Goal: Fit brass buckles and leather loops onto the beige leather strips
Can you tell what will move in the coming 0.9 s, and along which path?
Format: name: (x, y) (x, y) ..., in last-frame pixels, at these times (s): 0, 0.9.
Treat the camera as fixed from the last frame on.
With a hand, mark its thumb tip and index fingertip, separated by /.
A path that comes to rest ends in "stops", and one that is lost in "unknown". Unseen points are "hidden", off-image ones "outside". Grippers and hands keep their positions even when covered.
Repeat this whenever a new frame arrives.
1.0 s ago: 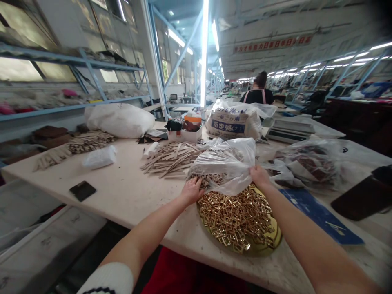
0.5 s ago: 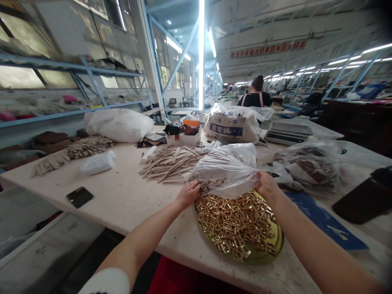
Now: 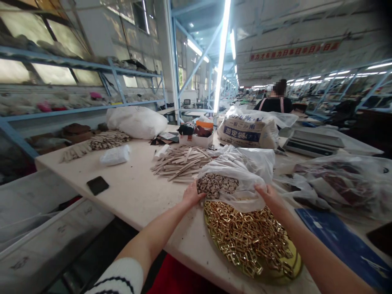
left hand: (205, 194)/(197, 180) (195, 203)/(191, 191)
right hand: (255, 187)/(254, 188) (236, 253)/(231, 236)

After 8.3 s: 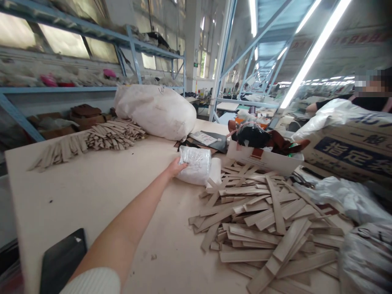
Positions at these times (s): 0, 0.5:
left hand: (188, 164)/(184, 159) (183, 181)/(174, 174)

